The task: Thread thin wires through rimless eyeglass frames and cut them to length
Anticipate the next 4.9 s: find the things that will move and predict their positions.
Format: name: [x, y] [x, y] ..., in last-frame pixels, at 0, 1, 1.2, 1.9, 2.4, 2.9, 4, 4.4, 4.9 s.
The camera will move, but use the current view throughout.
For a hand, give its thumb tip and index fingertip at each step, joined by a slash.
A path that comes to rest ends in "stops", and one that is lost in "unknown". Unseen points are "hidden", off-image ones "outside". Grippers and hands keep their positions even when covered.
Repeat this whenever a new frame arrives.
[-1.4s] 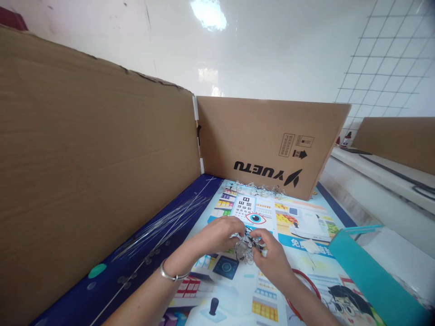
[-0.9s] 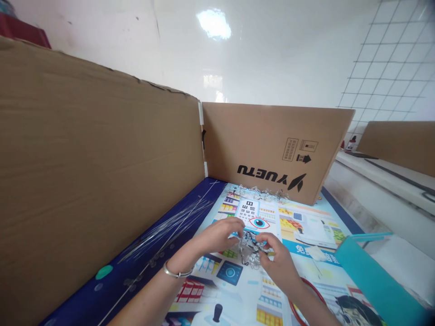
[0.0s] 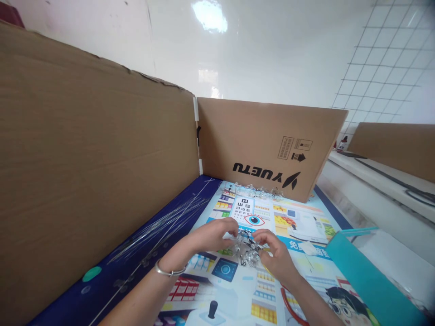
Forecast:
clear rimless frame and wire assembly: [246, 249] [244, 243] [244, 243] [241, 239] [242, 239] [240, 241] [240, 244] [242, 246] [244, 241]
yellow-handled cutting pliers: [260, 246] [258, 246] [258, 246] [257, 245] [259, 247] [262, 248] [293, 256] stops
left hand: [234, 242]/[239, 239] [228, 233]/[240, 235] [228, 231]/[240, 234] [226, 228]/[234, 232] [227, 229]/[235, 233] [222, 237]/[229, 235] [225, 254]/[235, 234] [232, 254]/[236, 235] [235, 242]/[234, 228]
right hand: [265, 253]/[257, 242] [263, 252]/[254, 244] [263, 252]/[255, 243] [257, 251]/[254, 237] [259, 250]/[253, 235] [270, 259]/[262, 244] [251, 258]/[250, 234] [249, 258]/[250, 235] [256, 244]/[259, 232]

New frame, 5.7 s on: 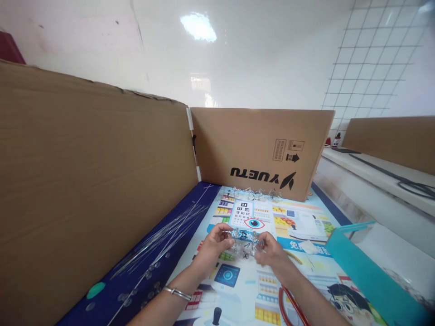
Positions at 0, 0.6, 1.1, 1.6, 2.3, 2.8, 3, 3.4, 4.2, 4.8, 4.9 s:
clear rimless frame and wire assembly: [243, 244] [243, 242] [243, 245] [241, 246] [242, 246] [239, 252] [241, 253] [248, 250] [242, 249] [241, 244] [241, 244]
left hand: [234, 240]/[231, 230] [239, 263]/[234, 228] [237, 251]/[232, 237] [231, 251]/[227, 236] [230, 255]/[226, 239] [226, 261]/[229, 240] [234, 274]/[240, 229] [245, 259]/[248, 243] [233, 261]/[245, 226] [225, 257]/[229, 226] [226, 262]/[229, 225]
right hand: [255, 254]/[260, 243] [258, 245]/[261, 241] [259, 247]/[260, 241] [258, 249]/[260, 244] [259, 251]/[260, 244] [255, 255]/[257, 247] [255, 258]/[256, 249] [256, 257]/[257, 250] [255, 254]/[256, 248] [259, 250]/[259, 245] [260, 251]/[260, 244]

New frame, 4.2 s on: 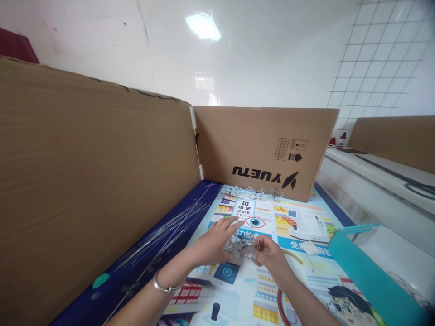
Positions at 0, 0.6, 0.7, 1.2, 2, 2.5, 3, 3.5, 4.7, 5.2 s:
left hand: [232, 259]/[245, 224] [224, 254]/[229, 224] [225, 259]/[229, 223] [231, 252]/[235, 233] [231, 244]/[231, 247] [236, 251]/[237, 252] [230, 247]/[225, 246] [228, 246]/[223, 244] [227, 247]/[227, 232] [224, 253]/[229, 241]
right hand: [254, 252]/[256, 247] [259, 249]/[259, 244] [259, 250]/[259, 243] [260, 247]/[260, 239] [258, 244]/[256, 237] [254, 248]/[252, 239] [257, 246]/[254, 241] [255, 248]/[255, 243] [254, 253]/[254, 249] [253, 260]/[249, 257]

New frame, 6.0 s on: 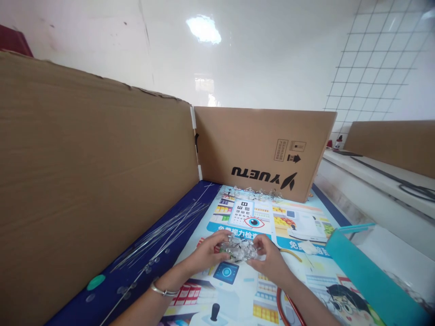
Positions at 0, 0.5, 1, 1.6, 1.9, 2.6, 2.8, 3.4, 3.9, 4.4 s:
clear rimless frame and wire assembly: [240, 249] [239, 246] [242, 245] [240, 250] [239, 247] [239, 244] [241, 245] [238, 244] [236, 244] [230, 251]
left hand: [229, 258]/[229, 248] [231, 250]/[227, 242] [233, 251]/[229, 242] [236, 253]/[232, 244] [228, 251]/[226, 239] [227, 248]/[228, 232] [232, 250]/[232, 234] [226, 241]/[227, 230] [223, 240]/[225, 229] [215, 252]/[216, 241]
right hand: [252, 261]/[254, 246] [249, 262]/[254, 238] [252, 255]/[256, 242] [251, 259]/[253, 249] [252, 258]/[257, 251] [252, 256]/[255, 247] [252, 255]/[255, 246] [251, 252]/[254, 248] [249, 257]/[251, 249] [249, 263]/[244, 264]

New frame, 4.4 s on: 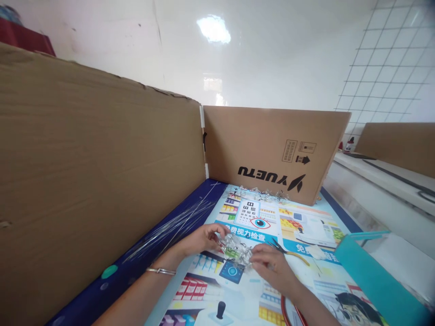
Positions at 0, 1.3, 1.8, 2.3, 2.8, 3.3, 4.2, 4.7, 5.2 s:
clear rimless frame and wire assembly: [236, 251] [234, 261] [230, 268] [231, 270] [235, 268] [233, 271] [236, 273] [236, 267] [239, 268]
left hand: [221, 251]/[223, 240] [223, 252]/[233, 242] [226, 251]/[236, 249] [229, 257]/[236, 259] [232, 260]/[235, 259] [232, 262]/[234, 260] [226, 269]/[234, 273] [232, 269]/[238, 268] [234, 270]/[243, 267]
right hand: [255, 264]/[250, 264] [256, 248]/[253, 249] [257, 251]/[253, 252] [248, 263]/[242, 266] [252, 260]/[249, 255] [249, 265]/[243, 263] [249, 266]/[242, 263] [251, 265]/[242, 259] [251, 261]/[242, 255]

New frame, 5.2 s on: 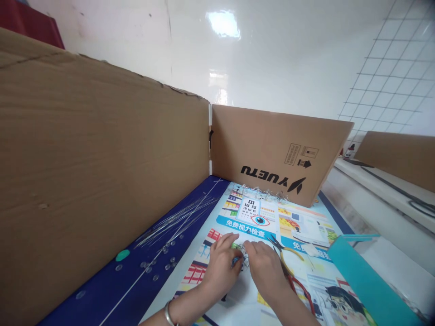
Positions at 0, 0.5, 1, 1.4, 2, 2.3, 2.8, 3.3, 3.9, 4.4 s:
right hand: [253, 253]/[244, 247] [250, 253]/[239, 244] [247, 257]/[241, 248] [245, 259]/[240, 248] [245, 260]/[237, 256] [248, 255]/[242, 249] [252, 254]/[245, 257] stops

